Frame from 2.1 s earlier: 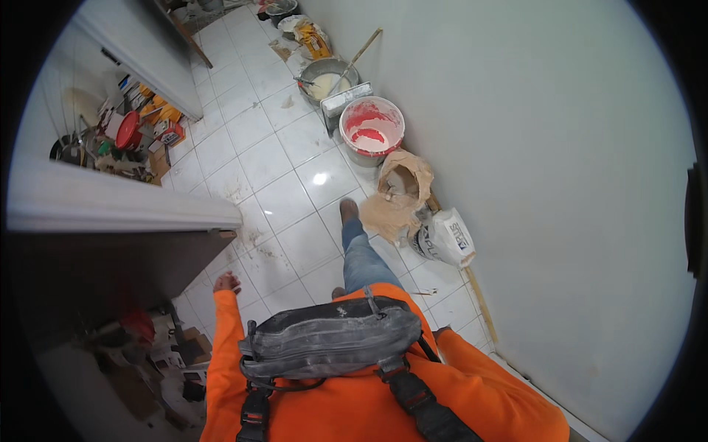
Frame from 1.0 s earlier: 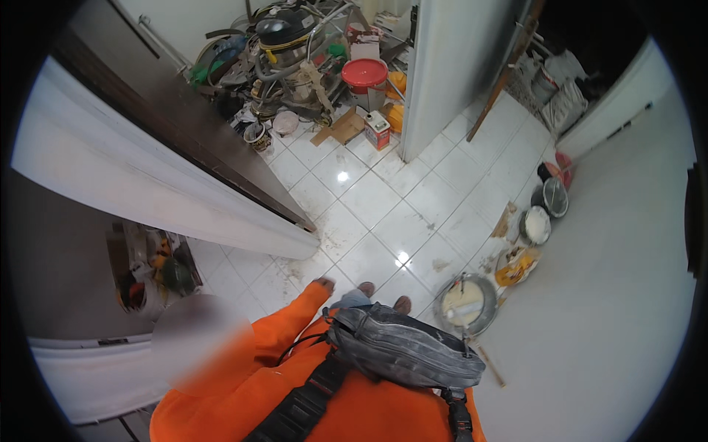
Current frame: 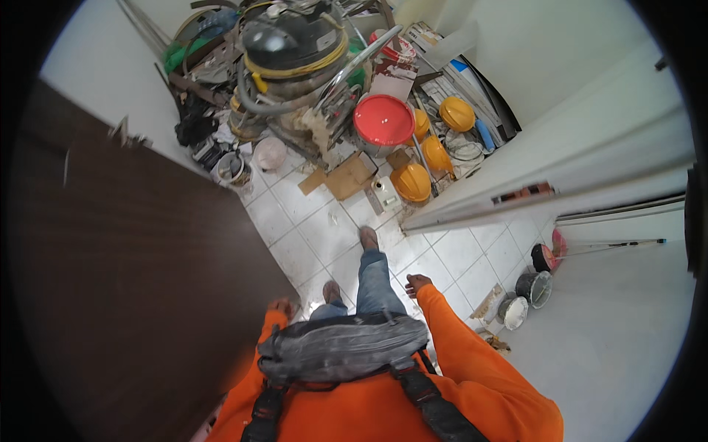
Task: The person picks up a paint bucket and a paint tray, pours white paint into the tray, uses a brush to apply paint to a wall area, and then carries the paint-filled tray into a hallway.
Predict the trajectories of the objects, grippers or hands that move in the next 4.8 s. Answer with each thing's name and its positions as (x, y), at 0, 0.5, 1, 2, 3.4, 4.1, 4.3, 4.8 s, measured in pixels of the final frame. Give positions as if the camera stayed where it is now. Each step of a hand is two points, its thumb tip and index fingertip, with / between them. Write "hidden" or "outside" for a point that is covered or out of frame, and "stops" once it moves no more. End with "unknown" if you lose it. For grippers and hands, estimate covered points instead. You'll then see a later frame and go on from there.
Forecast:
red bucket lid: (384, 119) (388, 118) (441, 160) (425, 202) stops
red-rimmed paint bucket with board: (379, 147) (379, 147) (379, 147) (379, 147) (389, 110) (396, 90) (393, 95) (402, 144)
left hand: (285, 300)/(289, 304) (304, 295)/(304, 300) (297, 273)/(296, 281) (328, 68)/(311, 71) (365, 79)/(355, 80) (369, 78)/(357, 83) stops
right hand: (407, 274)/(407, 280) (389, 148)/(392, 157) (460, 165)/(463, 169) (419, 142)/(408, 141) (404, 116)/(405, 124) (432, 86)/(436, 96) (442, 91)/(447, 101) (476, 137)/(478, 155)

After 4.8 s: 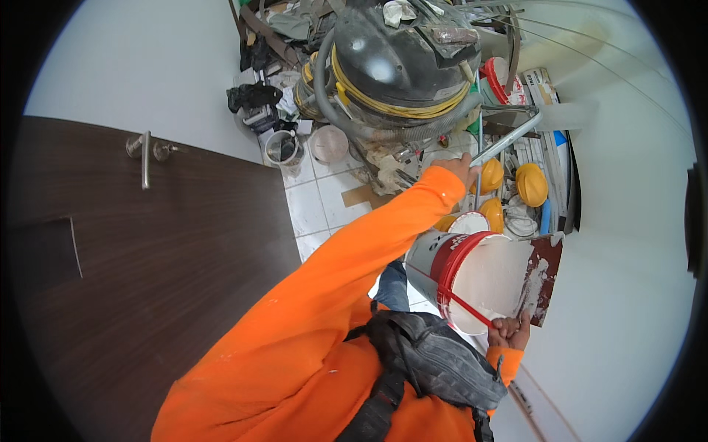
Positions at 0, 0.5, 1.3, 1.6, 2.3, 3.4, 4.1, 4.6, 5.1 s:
red-rimmed paint bucket with board: (465, 276) (413, 323) (361, 373) (340, 374) (340, 384) stops
paint roller: hidden hidden (391, 396) (391, 396) (391, 396) (388, 391) (379, 404) stops
left hand: (478, 169)/(462, 164) (471, 162)/(462, 154) (396, 252)/(399, 240) (398, 282)/(392, 273) (478, 360)/(477, 352) (432, 388)/(437, 383) (431, 386)/(436, 381) (429, 385)/(435, 380) (406, 370)/(407, 363)
right hand: (529, 308)/(517, 330) (429, 358)/(424, 351) (357, 394)/(347, 379) (332, 393)/(329, 378) (320, 400)/(330, 391) (388, 378)/(382, 377) (367, 399)/(370, 397) (370, 398)/(374, 396) (378, 399)/(382, 397)

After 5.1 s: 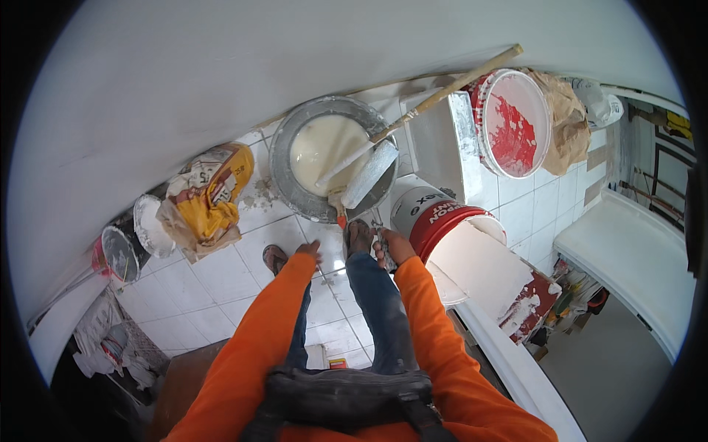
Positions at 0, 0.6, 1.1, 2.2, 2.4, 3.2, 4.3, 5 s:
paint roller: (370, 175) (389, 183) (379, 178) (349, 200) (351, 196) (346, 190) (342, 193) (330, 199)
paint brush: (338, 206) (319, 202) hidden (296, 199) (296, 197) (293, 197) (287, 198) (274, 203)
left hand: (316, 244)/(314, 249) (305, 216)/(300, 216) (334, 170)/(335, 165) (283, 211)/(278, 209) (284, 210)/(278, 207) (279, 211)/(274, 208) (274, 215)/(270, 211) (268, 217)/(268, 209)
right hand: (382, 229)/(370, 233) (391, 252)/(380, 251) (373, 246)/(363, 247) (348, 250)/(346, 253) (352, 249)/(350, 256) (344, 250)/(340, 253) (336, 254)/(333, 257) (331, 253)/(329, 261)

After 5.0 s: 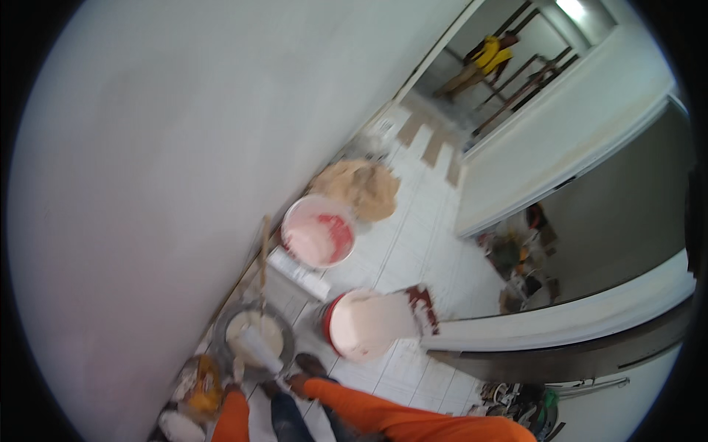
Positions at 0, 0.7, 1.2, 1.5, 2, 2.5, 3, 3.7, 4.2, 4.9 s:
paint roller: (261, 349) (257, 347) (255, 341) (256, 339) (262, 352) (255, 331) (248, 338) (248, 334) (251, 339) (281, 369)
paint brush: (238, 370) (242, 365) (253, 359) (250, 369) (249, 381) (244, 379) (239, 377) (236, 374) (226, 369) (278, 283)
left hand: (243, 382)/(240, 377) (248, 378)/(241, 376) (253, 372)/(246, 369) (254, 380)/(252, 381) (261, 397)/(259, 396) (254, 394)/(254, 392) (248, 394)/(248, 393) (245, 389)/(245, 391) (233, 386)/(234, 388) (289, 300)/(286, 303)
right hand: (285, 376)/(289, 382) (292, 381)/(297, 385) (288, 370)/(294, 374) (290, 367)/(294, 371) (294, 368)/(296, 368) (296, 360)/(297, 365) (285, 372)/(285, 376) (288, 373)/(290, 379) (284, 378)/(285, 385) (280, 370)/(280, 376)

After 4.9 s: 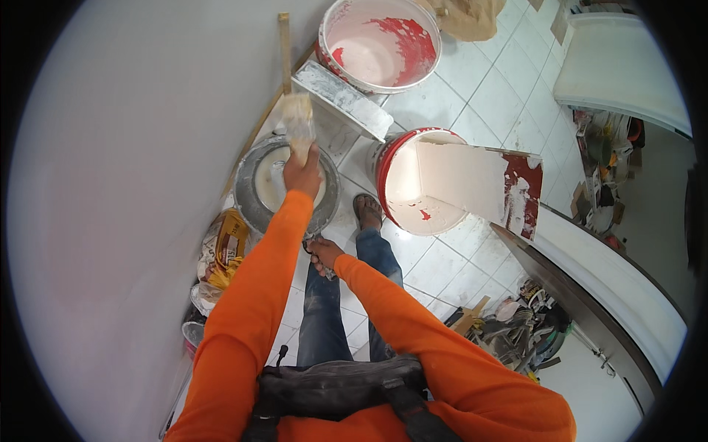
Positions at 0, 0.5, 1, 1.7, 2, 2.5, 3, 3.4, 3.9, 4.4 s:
paint roller: (310, 241) hidden hidden (295, 200) (294, 194) (284, 212) (277, 213) (275, 210) (265, 213) (251, 225)
paint brush: (298, 124) (315, 90) (292, 105) (154, 400) (280, 404) (327, 336) (302, 293) (330, 281) (345, 345) (334, 371)
paint tray: (337, 110) (343, 111) (330, 130) (218, 313) (259, 351) (310, 332) (299, 315) (285, 297) stops
left hand: (314, 148)/(312, 151) (338, 109)/(340, 118) (323, 140)/(326, 151) (219, 412)/(194, 383) (294, 421)/(287, 414) (333, 353)/(325, 349) (320, 301)/(313, 303) (345, 290)/(342, 289) (357, 349)/(364, 349) (345, 377)/(350, 380)
right hand: (307, 244)/(308, 250) (310, 237)/(310, 245) (312, 240)/(314, 246) (333, 242)/(335, 245) (336, 229)/(335, 232) (330, 227)/(335, 233) (325, 224)/(330, 229) (323, 221)/(329, 227) (314, 234)/(328, 241) (318, 271)/(331, 281)

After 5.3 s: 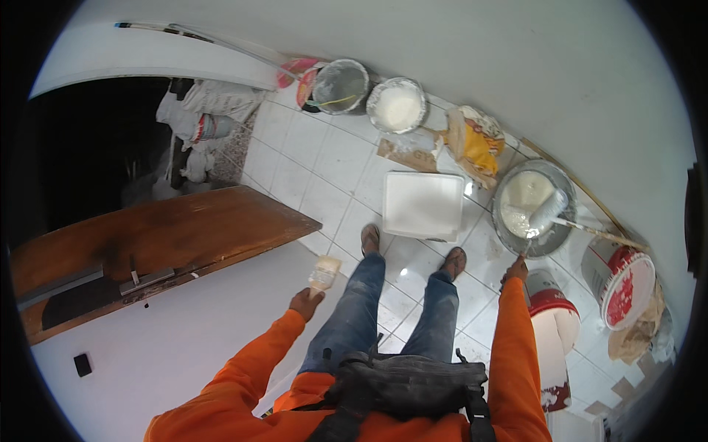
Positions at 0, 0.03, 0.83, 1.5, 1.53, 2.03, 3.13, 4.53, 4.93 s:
paint roller: (548, 211) (545, 208) (553, 219) (486, 121) (448, 102) (152, 86) (131, 111) (175, 167) (173, 158)
paint brush: (323, 275) (320, 276) (301, 273) (235, 188) (228, 188) (198, 177) (172, 183) (147, 194) (146, 194)
left hand: (323, 293)/(316, 296) (321, 294)/(314, 298) (302, 289)/(298, 294) (238, 203)/(239, 207) (232, 197)/(234, 202) (200, 183)/(203, 189) (172, 184)/(175, 187) (148, 197)/(147, 200) (145, 195)/(145, 199)
right hand: (526, 251)/(513, 260) (525, 252)/(513, 260) (527, 267)/(530, 275) (473, 245)/(494, 253) (451, 220)/(474, 226) (165, 91)/(168, 84) (142, 109)/(144, 105) (178, 167)/(180, 167) (176, 157)/(176, 154)

